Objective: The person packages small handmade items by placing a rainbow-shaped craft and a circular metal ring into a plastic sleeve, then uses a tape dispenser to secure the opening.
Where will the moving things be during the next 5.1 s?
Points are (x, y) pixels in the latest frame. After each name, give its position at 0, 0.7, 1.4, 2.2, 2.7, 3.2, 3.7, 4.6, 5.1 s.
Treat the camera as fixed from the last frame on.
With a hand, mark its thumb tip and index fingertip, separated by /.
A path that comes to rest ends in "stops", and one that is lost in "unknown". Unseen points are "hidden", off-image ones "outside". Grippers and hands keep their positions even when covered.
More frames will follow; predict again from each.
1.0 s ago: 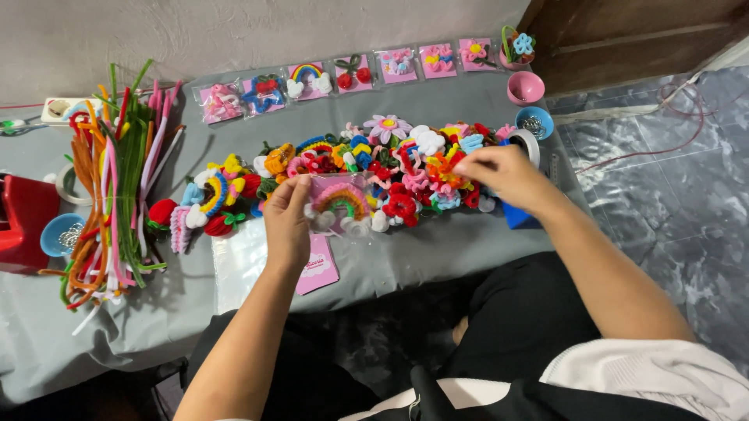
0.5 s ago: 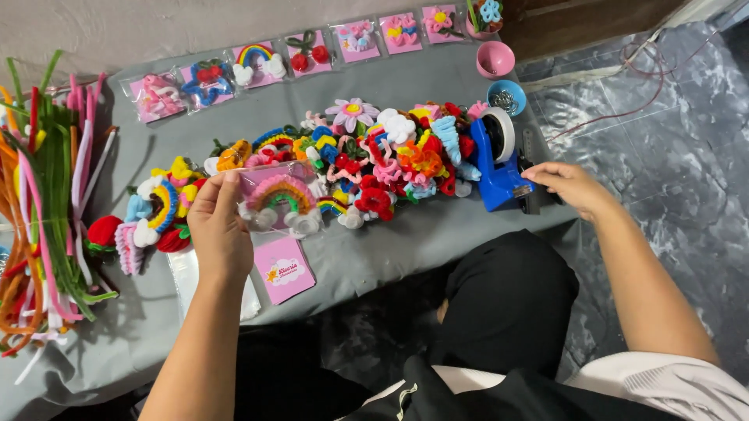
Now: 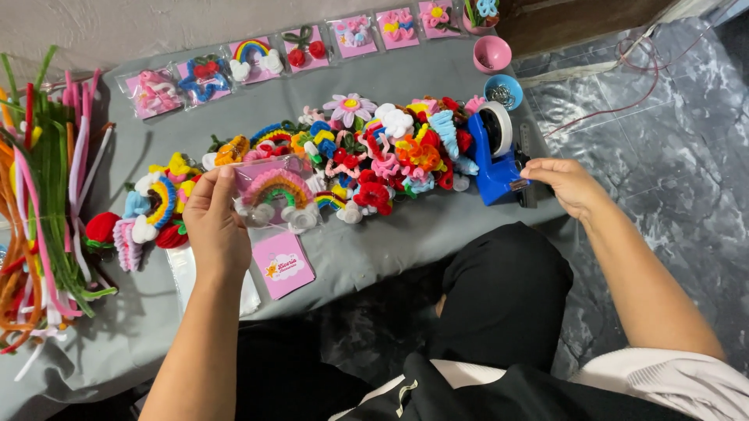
rainbow craft on pink card in clear plastic sleeve: (275, 194) (274, 193) (281, 198) (282, 200) (318, 212) (326, 235) (335, 217) (324, 190) (325, 188)
left hand: (224, 170)/(235, 171) (225, 168)/(235, 169) (232, 172)/(244, 171) (235, 175)/(246, 172) (285, 177)/(293, 180) (335, 201)/(334, 211) (325, 193)/(334, 196) (303, 188)/(306, 193) (310, 186)/(313, 192)
right hand: (522, 177)/(523, 173) (518, 194)/(522, 187) (519, 191)/(522, 186) (511, 198)/(511, 196) (357, 178)/(340, 105) (337, 217)/(301, 173) (354, 196)/(321, 151) (339, 176)/(340, 179) (330, 176)/(333, 179)

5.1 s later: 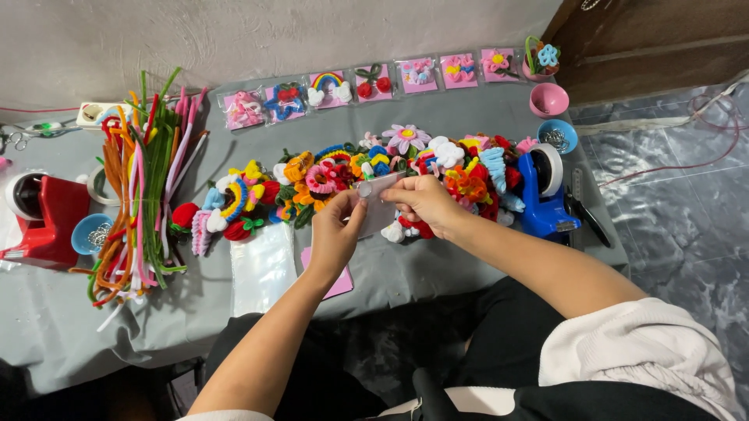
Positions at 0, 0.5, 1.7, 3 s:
rainbow craft on pink card in clear plastic sleeve: (378, 205) (380, 207) (370, 191) (373, 192)
left hand: (365, 201)/(367, 207) (368, 204)/(371, 208) (350, 193)/(346, 183) (364, 202)/(363, 190)
right hand: (383, 195)/(386, 198) (382, 197)/(390, 201) (379, 210)/(386, 194) (388, 206)/(381, 158)

